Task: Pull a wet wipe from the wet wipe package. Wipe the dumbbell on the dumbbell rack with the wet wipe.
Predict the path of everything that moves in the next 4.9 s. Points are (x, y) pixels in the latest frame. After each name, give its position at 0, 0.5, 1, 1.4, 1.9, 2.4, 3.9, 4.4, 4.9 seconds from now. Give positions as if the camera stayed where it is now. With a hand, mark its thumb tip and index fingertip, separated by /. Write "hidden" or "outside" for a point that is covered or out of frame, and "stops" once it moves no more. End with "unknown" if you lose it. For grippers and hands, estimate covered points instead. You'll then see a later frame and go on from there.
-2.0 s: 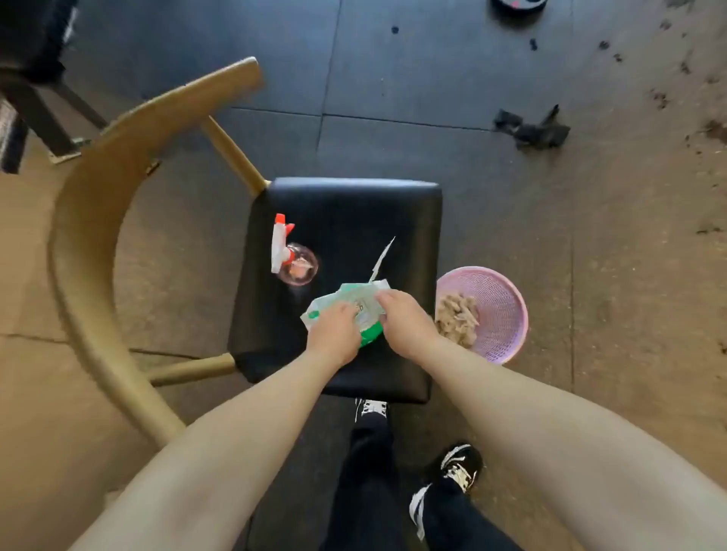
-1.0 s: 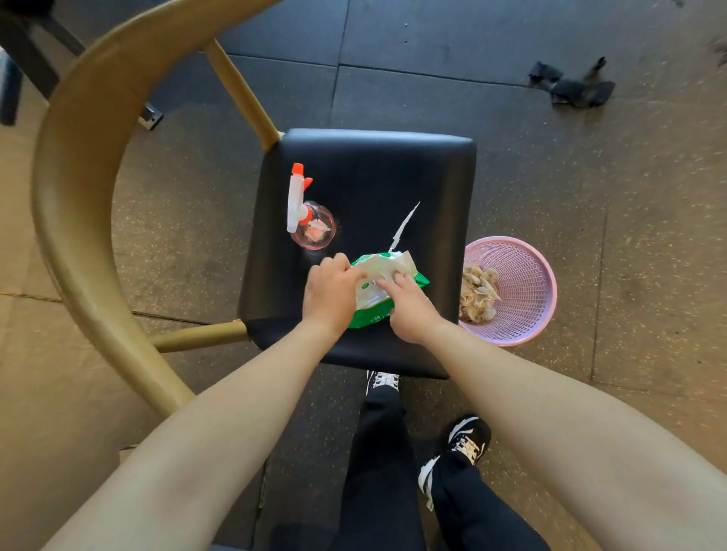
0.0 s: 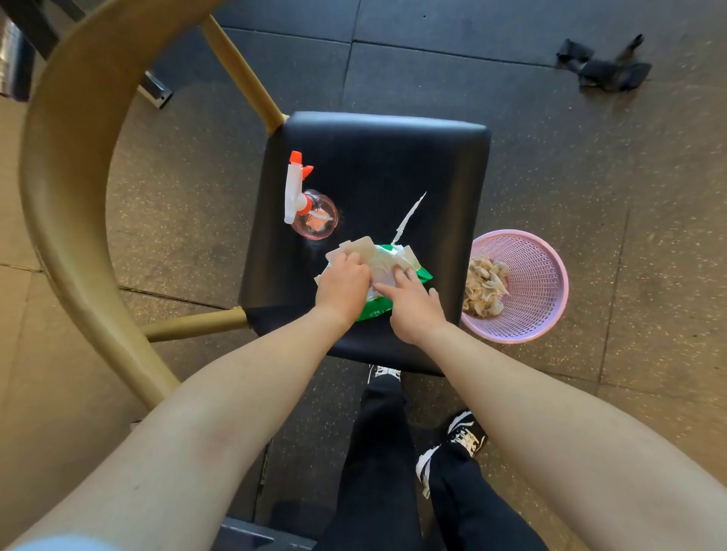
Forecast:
white wet wipe: hidden hidden (336, 279) (325, 310) (298, 336) (301, 344) hidden hidden hidden
left hand: (364, 282)/(366, 278) (356, 273)/(358, 290) (329, 253)/(341, 256) (327, 255)/(332, 254) (355, 290)/(364, 279) (363, 302)/(370, 294) unknown
right hand: (405, 310)/(374, 278) (403, 311)/(369, 280) (401, 315)/(370, 278) (396, 310)/(375, 271) (398, 297)/(388, 273) (392, 321)/(377, 286) unknown

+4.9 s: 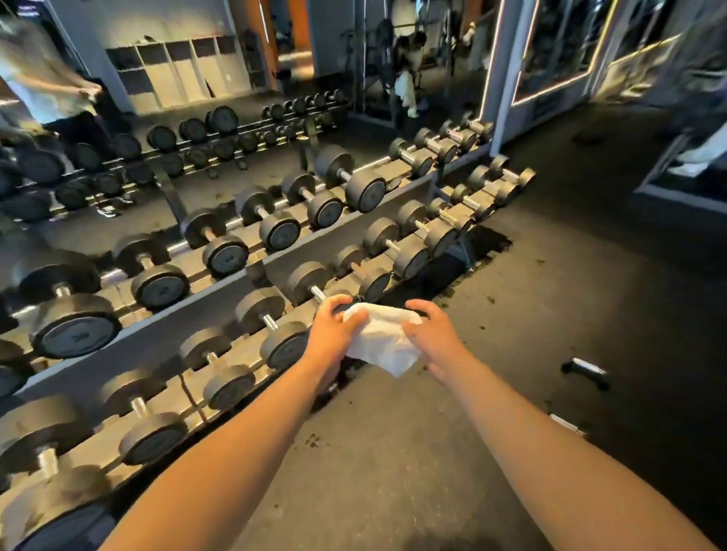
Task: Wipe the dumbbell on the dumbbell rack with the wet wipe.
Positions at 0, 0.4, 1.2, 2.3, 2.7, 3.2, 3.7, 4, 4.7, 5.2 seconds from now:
white wet wipe: (383, 337) (455, 256) (491, 164) (538, 116) (525, 112) (511, 104) (516, 102) (518, 102) (512, 104) (499, 107)
left hand: (364, 310)/(353, 298) (440, 231)/(439, 226) (489, 146)/(485, 139) (532, 109)/(524, 106) (520, 109)/(518, 106) (505, 104)/(507, 104) (512, 100)/(512, 99) (514, 101)/(515, 99) (510, 105)/(506, 105) (500, 107)/(496, 109)
right hand: (404, 328)/(404, 304) (473, 252)/(477, 237) (498, 156)/(499, 146) (547, 108)/(544, 103) (533, 104)/(526, 102) (515, 99)/(510, 102) (516, 99)/(514, 99) (518, 100)/(516, 101) (514, 100)/(511, 101) (500, 105)/(498, 102)

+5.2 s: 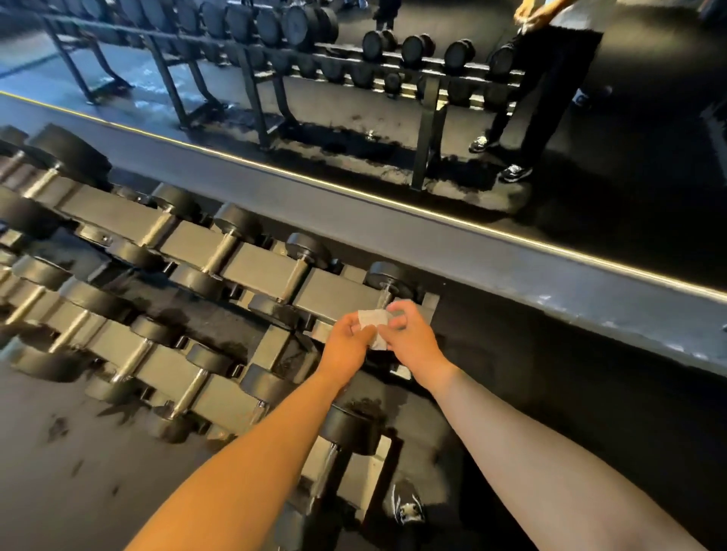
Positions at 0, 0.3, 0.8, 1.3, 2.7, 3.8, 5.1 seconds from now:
white wet wipe: (374, 326) (376, 317) (388, 286) (383, 285) (373, 313) (363, 349) (370, 303)
left hand: (374, 331)/(375, 323) (376, 323)/(369, 309) (387, 291)/(393, 284) (383, 289)/(383, 281) (385, 353)/(349, 328) (376, 374)/(337, 337) (360, 322)/(351, 310)
right hand: (384, 326)/(386, 314) (391, 317)/(383, 315) (403, 279)/(401, 263) (405, 287)/(403, 266) (381, 312)/(376, 312) (372, 343)/(360, 343) (376, 314)/(364, 305)

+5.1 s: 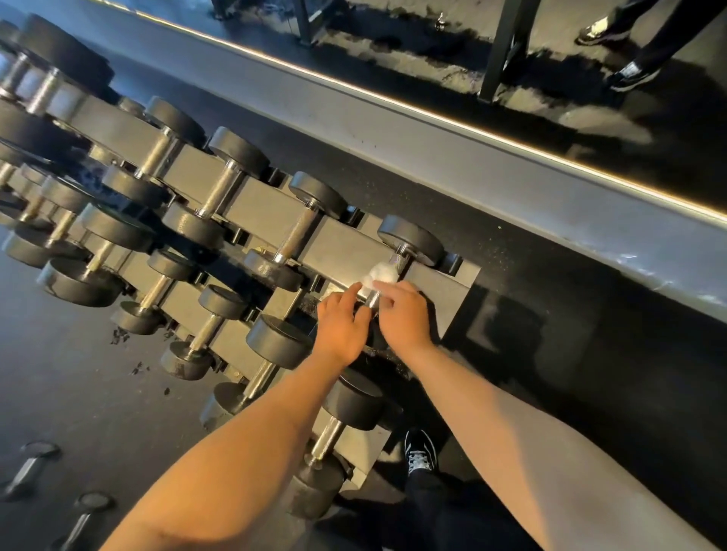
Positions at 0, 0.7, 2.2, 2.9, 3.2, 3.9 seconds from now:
white wet wipe: (382, 277) (383, 275) (400, 258) (408, 257) (409, 267) (404, 276)
right hand: (387, 294)/(374, 278) (402, 277)/(391, 265) (399, 269)/(395, 283) (406, 259)/(408, 257) (412, 268)/(405, 274) (401, 279)/(393, 283)

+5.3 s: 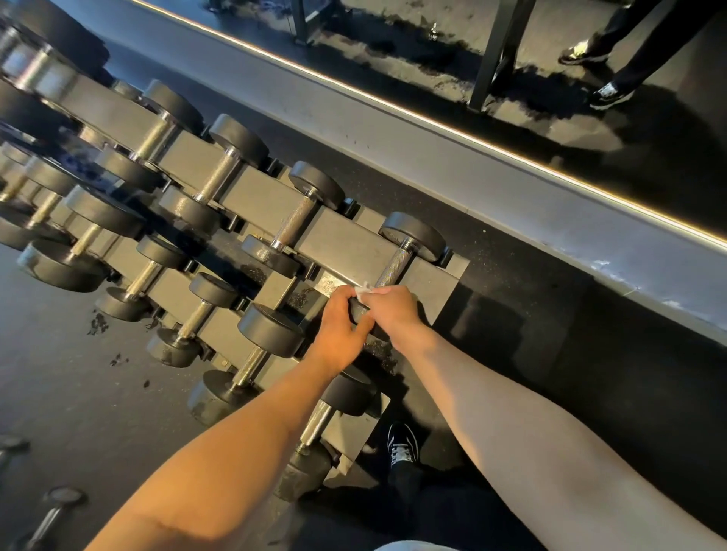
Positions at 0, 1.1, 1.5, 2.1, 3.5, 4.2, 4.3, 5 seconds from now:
white wet wipe: (365, 293) (359, 277) (393, 254) hidden (373, 271) (390, 249) (392, 247) (398, 263)
left hand: (378, 312)/(365, 298) (350, 280)/(359, 274) (388, 259)/(402, 248) (372, 285)/(378, 298) (383, 275)/(372, 288) (390, 245)/(391, 268) (393, 243)/(394, 265) (389, 279)/(395, 250)
right hand: (362, 292)/(363, 290) (357, 290)/(347, 279) (387, 277)/(401, 269) (403, 295)/(407, 282) (399, 292)/(403, 275) (398, 295)/(408, 273) (399, 294)/(408, 271) (399, 269)/(402, 258)

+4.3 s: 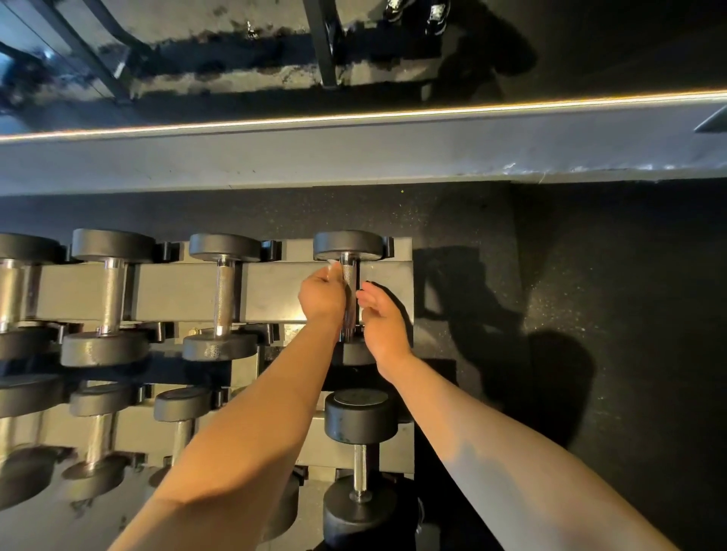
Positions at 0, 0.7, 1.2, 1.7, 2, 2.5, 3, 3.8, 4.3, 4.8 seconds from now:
white wet wipe: (335, 268) (350, 282) (336, 285) (339, 271) (338, 287) (354, 278) (356, 318) (349, 335) stops
left hand: (334, 263)/(347, 284) (352, 303)/(340, 271) (336, 318)/(334, 291) (319, 322)/(325, 295) (316, 324)/(323, 294) (316, 321)/(325, 295) (317, 320)/(328, 296) (309, 322)/(317, 296) (311, 332)/(315, 314) (336, 330)/(340, 339)
right hand: (368, 309)/(364, 282) (355, 287)/(351, 275) (346, 290)/(334, 285) (346, 289)/(331, 273) (351, 303)/(332, 282) (357, 288)/(352, 271) (349, 298)/(343, 301) (346, 333)/(348, 335) (347, 331)/(342, 336) (360, 319)/(360, 314)

